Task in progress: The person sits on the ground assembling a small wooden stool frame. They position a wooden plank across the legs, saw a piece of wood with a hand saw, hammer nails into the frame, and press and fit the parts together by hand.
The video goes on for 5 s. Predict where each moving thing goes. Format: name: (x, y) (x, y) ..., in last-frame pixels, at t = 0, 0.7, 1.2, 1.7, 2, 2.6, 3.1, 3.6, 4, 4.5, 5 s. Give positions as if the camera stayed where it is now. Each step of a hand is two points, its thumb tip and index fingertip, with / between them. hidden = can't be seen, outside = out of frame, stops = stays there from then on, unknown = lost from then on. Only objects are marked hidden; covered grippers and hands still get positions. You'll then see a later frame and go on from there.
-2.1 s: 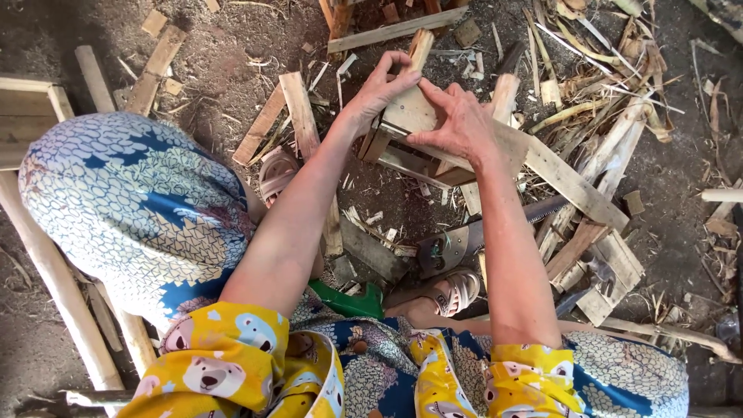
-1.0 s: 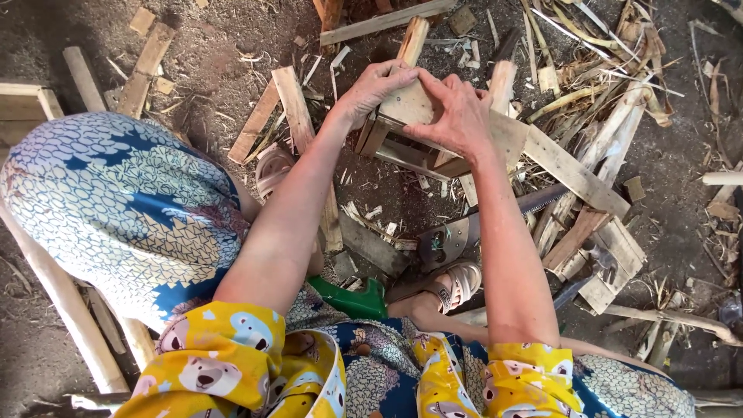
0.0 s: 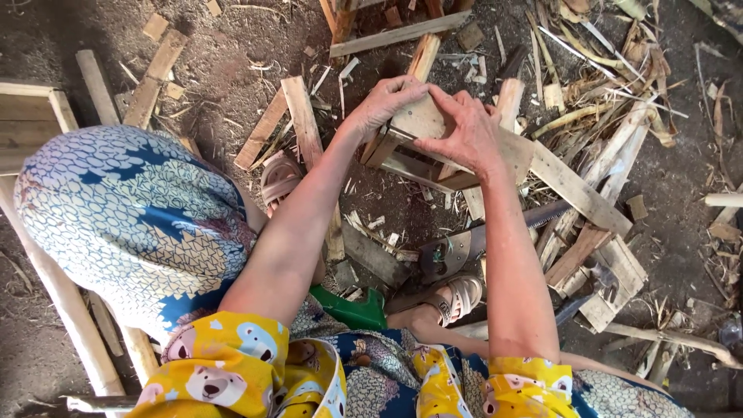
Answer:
small wooden stool frame: (432, 160) (436, 156) (439, 160) (445, 165) (448, 166) (439, 161) (439, 159) (431, 154) (425, 155) stops
claw hammer: (585, 296) (585, 296) (585, 296) (585, 296) (617, 311) (608, 280) (505, 168) (428, 141) (424, 143) (412, 139) (416, 141)
left hand: (426, 90)/(422, 94) (424, 92)/(417, 95) (426, 97)/(407, 102) (428, 99)/(412, 104) (431, 101)/(415, 106) (415, 95)/(401, 103) (424, 96)/(413, 102) (421, 94)/(416, 96) (422, 95)/(417, 99) (418, 91)/(420, 97) (416, 95)/(414, 104)
right hand: (410, 146)/(428, 84) (408, 148)/(424, 86) (534, 128)/(572, 95) (507, 293)/(517, 294) (578, 312)/(588, 319) (566, 277)/(577, 277) (499, 192)/(500, 189) (451, 176)/(460, 152) (448, 182)/(456, 161) (448, 180)/(462, 147) (438, 181)/(453, 153)

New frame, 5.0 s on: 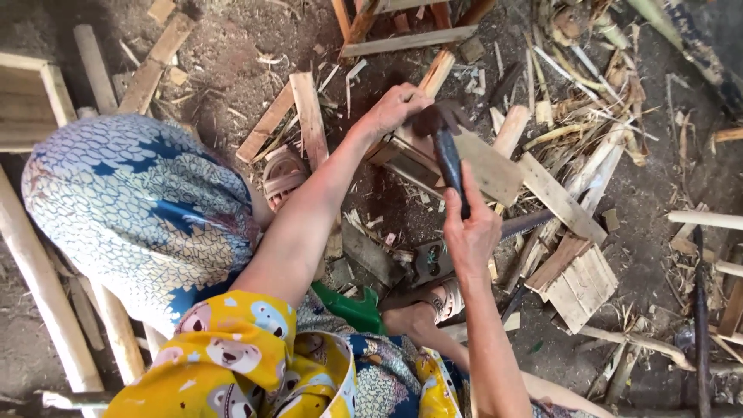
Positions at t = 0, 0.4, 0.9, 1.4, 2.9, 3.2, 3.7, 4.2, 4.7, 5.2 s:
small wooden stool frame: (427, 163) (427, 164) (431, 159) (428, 162) (442, 169) stops
flat wooden plank: (462, 156) (459, 152) (463, 142) (465, 146) (457, 151) (451, 153) (459, 152) (456, 149) (453, 150) (448, 151)
claw hammer: (447, 156) (450, 159) (456, 145) (444, 147) (403, 230) (428, 250) stops
left hand: (428, 103)/(424, 111) (428, 100)/(424, 107) (419, 78)/(439, 90) (425, 85)/(440, 92) (427, 85)/(421, 70) (427, 90)/(415, 68) (459, 190)/(487, 124) (469, 180)/(484, 131) (472, 187)/(492, 139) (483, 210)/(498, 160)
right hand: (449, 191)/(465, 165) (454, 195)/(468, 168) (454, 193)/(471, 160) (453, 193)/(466, 160) (401, 250)/(407, 254) (461, 230)/(461, 229) (481, 200)/(510, 179) (490, 195)/(512, 175) (477, 195)/(510, 173) (470, 193)/(505, 172)

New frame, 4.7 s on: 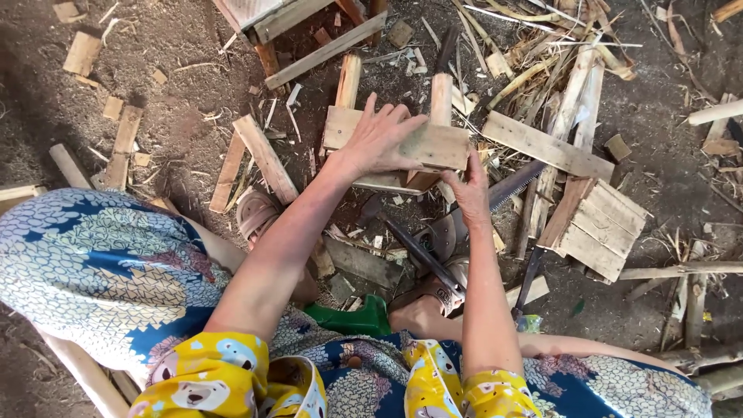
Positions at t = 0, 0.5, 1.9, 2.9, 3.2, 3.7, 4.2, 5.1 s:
claw hammer: (413, 244) (413, 244) (413, 244) (413, 244) (413, 244) (413, 244) (392, 229) (513, 175)
left hand: (423, 167)/(426, 115) (448, 185)/(447, 132) (460, 132)/(449, 135) (463, 133)/(446, 129) (450, 130)/(432, 130) (434, 124)/(423, 128) (436, 151)/(420, 123) (426, 138)/(420, 127)
right hand: (436, 172)/(464, 141) (428, 172)/(456, 141) (481, 137)/(465, 133) (457, 142)/(455, 132) (459, 140)/(456, 135) (460, 173)/(457, 179) (389, 235)/(400, 229) (517, 191)/(527, 164)

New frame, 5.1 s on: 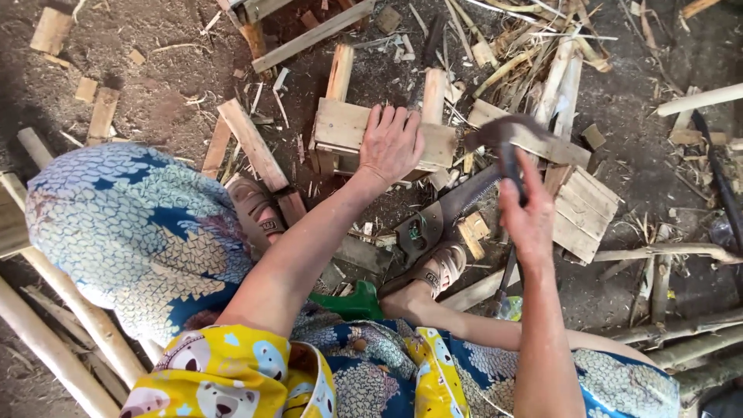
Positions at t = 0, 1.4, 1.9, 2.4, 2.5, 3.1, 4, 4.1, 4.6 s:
claw hammer: (509, 163) (518, 210) (480, 259) (496, 253) stops
left hand: (418, 128)/(412, 117) (393, 161)/(412, 99) (402, 154)/(402, 107) (411, 155)/(406, 107) (411, 153)/(406, 105) (409, 154)/(404, 105) (403, 160)/(404, 102) (393, 161)/(410, 97) (387, 134)/(414, 120)
right hand: (509, 179)/(518, 153) (520, 207)/(533, 197) (476, 245)/(500, 237) (493, 193)/(496, 186) (466, 169)/(471, 153) (435, 150)/(446, 137) (456, 156)/(462, 141) (428, 164)/(456, 137) (401, 173)/(421, 160)

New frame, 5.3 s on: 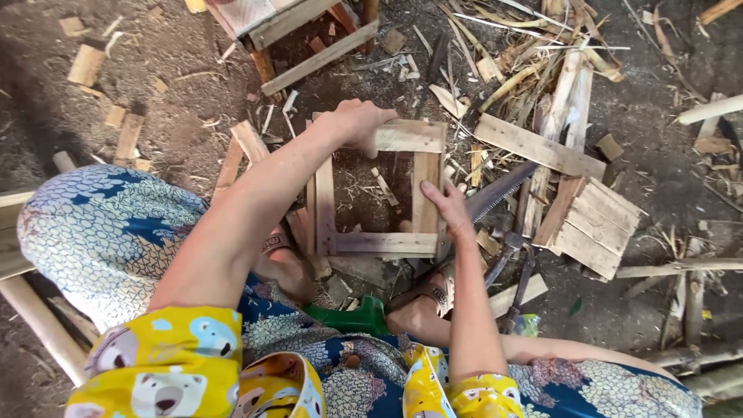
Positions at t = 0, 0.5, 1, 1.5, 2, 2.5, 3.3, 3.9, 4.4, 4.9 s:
small wooden stool frame: (378, 186) (378, 172) (375, 164) (373, 165) (376, 149) (383, 149) (386, 158) (384, 179) (375, 177) (371, 175)
flat wooden plank: (381, 120) (384, 113) (381, 107) (384, 106) (388, 84) (395, 91) (391, 130) (387, 155) (380, 151) (372, 154)
left hand: (368, 153)/(391, 124) (374, 137)/(395, 116) (393, 129)/(389, 95) (328, 85)/(330, 106) (317, 63)/(325, 56) (316, 70)/(321, 51) (325, 114)/(332, 85) (361, 132)/(362, 106) (417, 153)/(401, 138) (414, 152)/(404, 140)
right hand: (417, 181)/(425, 179) (424, 169)/(424, 175) (426, 164)/(422, 170) (422, 164)/(418, 165) (432, 160)/(429, 164) (436, 167)/(436, 152) (425, 187)/(438, 169) (458, 125)/(437, 141) (467, 124)/(440, 133) (423, 151)/(432, 141)

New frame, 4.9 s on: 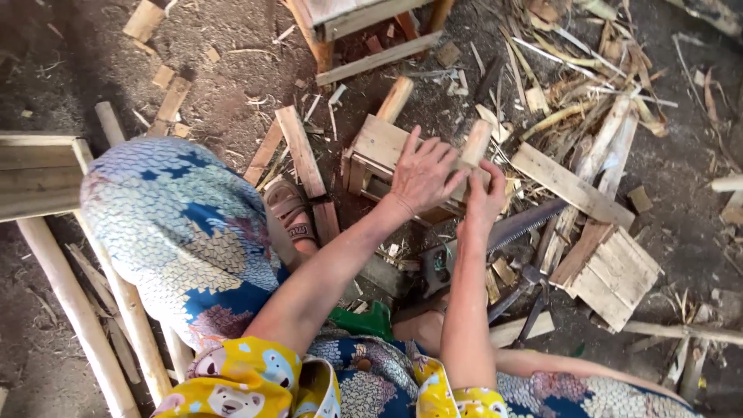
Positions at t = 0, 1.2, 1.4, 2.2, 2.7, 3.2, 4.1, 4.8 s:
small wooden stool frame: (412, 180) (414, 180) (414, 180) (418, 178) (420, 176) (422, 166) stops
flat wooden plank: (418, 160) (422, 162) (423, 162) (424, 160) (426, 156) (427, 149) (424, 145) (424, 139)
left hand: (462, 168)/(453, 153) (364, 120)/(370, 123) (366, 120)/(371, 118) (364, 118)/(373, 108) (357, 109)/(375, 111) (350, 109)/(371, 107) (461, 166)/(460, 134) (463, 175)/(460, 125)
right hand: (470, 168)/(480, 160) (488, 178)/(488, 170) (492, 181)/(493, 174) (505, 180)/(494, 173) (496, 174)/(485, 161) (495, 163)/(499, 149) (505, 160)/(490, 156) (503, 160)/(491, 154)

